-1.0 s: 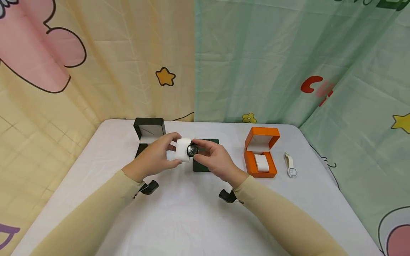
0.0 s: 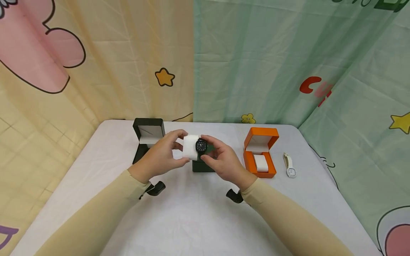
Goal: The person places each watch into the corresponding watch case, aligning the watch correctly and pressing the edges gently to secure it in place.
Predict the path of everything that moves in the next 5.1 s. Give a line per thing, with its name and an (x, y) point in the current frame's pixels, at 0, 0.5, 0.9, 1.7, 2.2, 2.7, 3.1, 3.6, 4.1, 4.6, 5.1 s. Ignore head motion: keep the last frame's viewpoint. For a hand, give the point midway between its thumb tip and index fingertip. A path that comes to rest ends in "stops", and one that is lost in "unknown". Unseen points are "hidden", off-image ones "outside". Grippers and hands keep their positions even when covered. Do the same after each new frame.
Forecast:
white watch cushion: (191, 147) (194, 149) (195, 149) (196, 148) (196, 146) (198, 144) (198, 143) (198, 144) (199, 146) (196, 148) (197, 151)
left hand: (187, 148) (189, 150) (191, 150) (191, 148) (191, 148) (193, 145) (194, 144) (194, 146) (194, 146) (191, 150) (193, 153)

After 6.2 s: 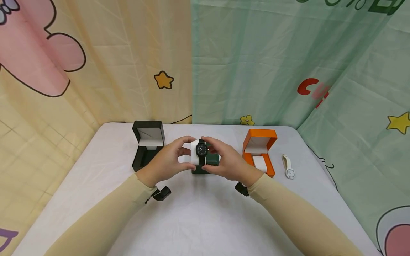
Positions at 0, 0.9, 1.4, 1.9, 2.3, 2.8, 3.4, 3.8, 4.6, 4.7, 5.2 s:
black wristwatch: (201, 150) (199, 151) (199, 150) (200, 152) (201, 152) (200, 151) (198, 150) (197, 151) (189, 149) (186, 149) (166, 150)
white watch cushion: (199, 153) (200, 154) (199, 154) (200, 154) (199, 154) (199, 153) (198, 153) (197, 153) (188, 152) (186, 152) (166, 153)
left hand: (194, 154) (196, 155) (196, 155) (196, 156) (196, 155) (195, 155) (193, 154) (192, 155) (184, 154) (181, 154) (161, 154)
right hand: (200, 154) (198, 154) (196, 156) (196, 155) (196, 154) (196, 154) (199, 154) (199, 154) (192, 153) (189, 153) (168, 154)

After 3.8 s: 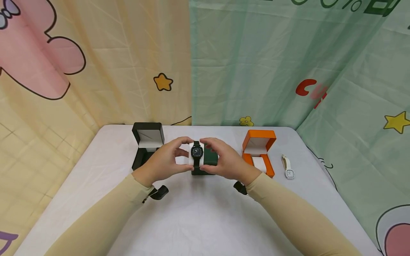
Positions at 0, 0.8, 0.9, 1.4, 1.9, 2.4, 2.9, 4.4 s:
black wristwatch: (197, 151) (188, 150) (186, 150) (165, 151) (146, 150) (146, 151) (146, 152) (147, 154)
white watch cushion: (196, 154) (188, 153) (186, 153) (165, 154) (146, 154) (146, 155) (147, 157) (147, 159)
left hand: (191, 156) (183, 155) (181, 155) (161, 155) (143, 154) (143, 155) stops
right hand: (199, 155) (191, 154) (189, 154) (168, 155) (148, 154) (147, 156) stops

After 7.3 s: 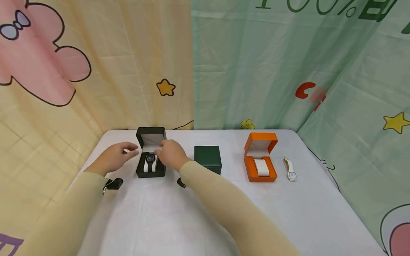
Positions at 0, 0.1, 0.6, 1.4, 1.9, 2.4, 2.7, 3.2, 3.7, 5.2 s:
black watch box: (151, 152) (151, 152) (152, 152) (151, 155) (151, 156) (151, 158) stops
left hand: (135, 150) (132, 140) (138, 128) (137, 137) (137, 141) (136, 147) (137, 152) (137, 160) (137, 164) (137, 165)
right hand: (154, 147) (158, 137) (157, 129) (155, 137) (154, 142) (153, 149) (154, 152) (155, 158) (155, 164) (155, 165)

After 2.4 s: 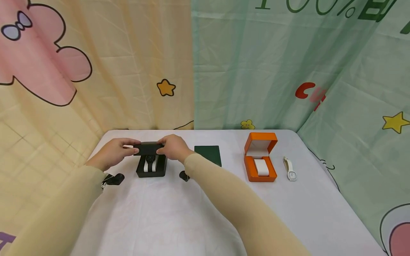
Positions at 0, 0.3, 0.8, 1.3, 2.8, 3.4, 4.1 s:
left hand: (137, 147) (137, 151) (138, 159) (137, 163) (137, 165) (138, 164) (181, 154)
right hand: (154, 148) (154, 152) (155, 158) (155, 163) (155, 165) (157, 164) (231, 151)

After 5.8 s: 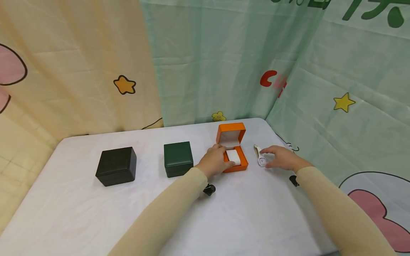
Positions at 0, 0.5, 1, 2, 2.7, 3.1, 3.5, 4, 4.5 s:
white watch cushion: (233, 157) (233, 157) (233, 158) (233, 156) (233, 152) (225, 151) (207, 153) (186, 151) (176, 153)
white wristwatch: (262, 161) (261, 160) (260, 160) (260, 158) (259, 159) (258, 159) (255, 152) (217, 152) (189, 151)
left hand: (229, 157) (230, 158) (230, 158) (231, 156) (230, 153) (222, 152) (204, 154) (183, 153) (172, 154)
right hand: (262, 160) (261, 162) (260, 162) (259, 160) (258, 159) (259, 159) (255, 154) (225, 153) (193, 152)

